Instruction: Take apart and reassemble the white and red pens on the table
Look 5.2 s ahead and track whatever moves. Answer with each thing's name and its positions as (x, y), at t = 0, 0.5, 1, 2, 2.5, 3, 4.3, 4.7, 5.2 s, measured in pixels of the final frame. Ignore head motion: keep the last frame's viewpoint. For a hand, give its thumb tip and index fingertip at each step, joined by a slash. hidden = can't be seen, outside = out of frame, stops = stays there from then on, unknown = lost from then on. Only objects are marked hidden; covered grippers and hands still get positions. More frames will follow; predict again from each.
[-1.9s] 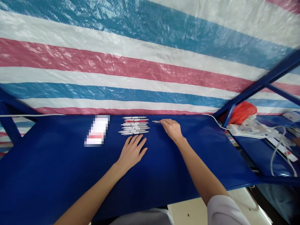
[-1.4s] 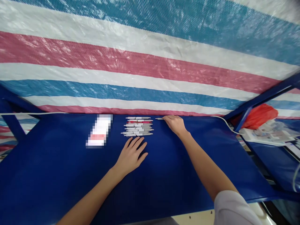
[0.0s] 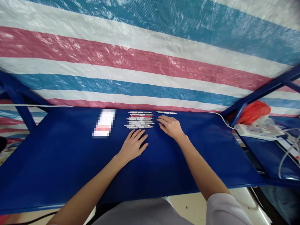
white pen barrel: (137, 128) (137, 128) (138, 127) (143, 132) (144, 134) (145, 128) (144, 131) stops
gray pen grip with white tip: (148, 127) (148, 127) (149, 127) (153, 127) (151, 126) (153, 121) (152, 123) stops
left hand: (147, 143)/(148, 135) (135, 147)/(137, 138) (138, 132)/(141, 128) (141, 135)/(144, 133) (142, 137)/(145, 135) (147, 129)/(147, 126) (146, 133)/(147, 131) (147, 133)/(148, 133) (146, 133)/(148, 134)
right hand: (160, 123)/(157, 120) (144, 146)/(142, 138) (146, 143)/(143, 138) (154, 135)/(154, 130) (152, 125)/(153, 124) (153, 119)/(156, 119) (152, 121)/(153, 118) (153, 121)/(154, 121) (152, 122)/(153, 121)

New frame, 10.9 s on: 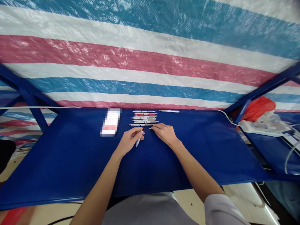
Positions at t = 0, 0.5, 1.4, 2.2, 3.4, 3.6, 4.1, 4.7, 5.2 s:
white pen barrel: (139, 140) (139, 137) (147, 135) (141, 132) (143, 134) (143, 134) (142, 132) stops
thin black ink refill: (143, 129) (145, 126) (153, 131) (156, 132) (155, 132) (155, 132) (155, 133) (156, 132) (157, 131)
left hand: (143, 132)/(144, 130) (144, 130)/(145, 128) (150, 136)/(150, 134) (139, 127)/(138, 126) (145, 134)/(144, 133) (145, 135)/(145, 133) (144, 132)/(141, 128) (141, 130)/(140, 125) (141, 131)/(140, 124)
right hand: (155, 129)/(151, 129) (153, 125)/(150, 122) (155, 128)/(154, 127) (162, 125)/(161, 122) (159, 125)/(159, 124) (159, 125)/(157, 124) (161, 125)/(158, 124) (162, 126)/(161, 124) (161, 128)/(160, 126)

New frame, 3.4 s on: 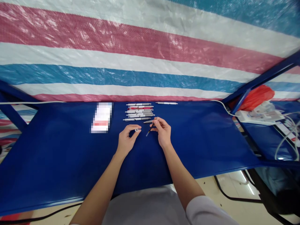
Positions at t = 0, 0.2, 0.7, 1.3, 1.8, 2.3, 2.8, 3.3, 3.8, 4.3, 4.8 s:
thin black ink refill: (151, 128) (151, 127) (150, 128) (152, 127) (153, 127) (151, 129) (151, 129) (149, 120) (149, 120) (146, 124) (138, 123)
left hand: (140, 130)/(139, 129) (140, 131)/(139, 129) (138, 129)/(135, 124) (135, 126)/(134, 120) (135, 127)/(134, 120) (137, 128)/(136, 121) (141, 130)/(140, 125) (144, 133)/(145, 128) (145, 133)/(146, 127) (143, 132)/(145, 126) (136, 131)/(137, 126)
right hand: (155, 120)/(155, 119) (155, 120)/(153, 118) (156, 120)/(154, 118) (158, 120)/(157, 118) (157, 123)/(156, 121) (157, 120)/(156, 118) (155, 122)/(157, 121) (155, 110)/(155, 108) (155, 114)/(154, 112) (148, 120)/(148, 119) (150, 126)/(144, 125)

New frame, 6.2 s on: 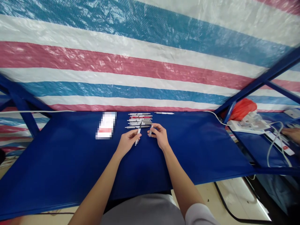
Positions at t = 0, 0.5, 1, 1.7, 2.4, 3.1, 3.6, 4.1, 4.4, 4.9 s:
white pen barrel: (138, 136) (137, 135) (138, 132) (140, 136) (142, 136) (143, 134) (145, 131) stops
gray pen grip with white tip: (151, 131) (151, 130) (154, 122) (156, 121) (157, 122) (151, 127) (152, 125) (153, 126) stops
thin black ink refill: (141, 124) (139, 123) (143, 126) (147, 128) (149, 129) (147, 131) (148, 128) (149, 128) hidden hidden
left hand: (142, 135)/(141, 131) (140, 133)/(140, 131) (141, 134)/(142, 130) (142, 137)/(144, 132) (143, 138)/(146, 133) (144, 136)/(147, 131) (146, 131)/(148, 128) stops
right hand: (151, 128)/(152, 126) (152, 127)/(152, 127) (157, 119)/(158, 118) (161, 119)/(162, 117) (162, 120)/(164, 118) (154, 124)/(155, 123) stops

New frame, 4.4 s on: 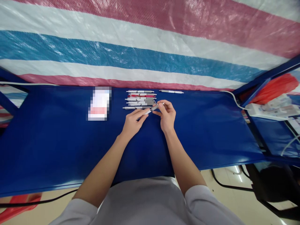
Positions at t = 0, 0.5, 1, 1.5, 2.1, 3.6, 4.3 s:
left hand: (148, 115)/(150, 109) (147, 117)/(151, 111) (149, 119)/(151, 113) (149, 118)/(150, 112) (150, 120)/(151, 117) (149, 119)/(150, 114) (150, 122)/(151, 120)
right hand: (160, 104)/(161, 102) (160, 105)/(161, 105) (161, 107)/(161, 105) (160, 105)/(162, 106) (158, 106)/(161, 107) (158, 106)/(161, 107) (158, 107)/(160, 109)

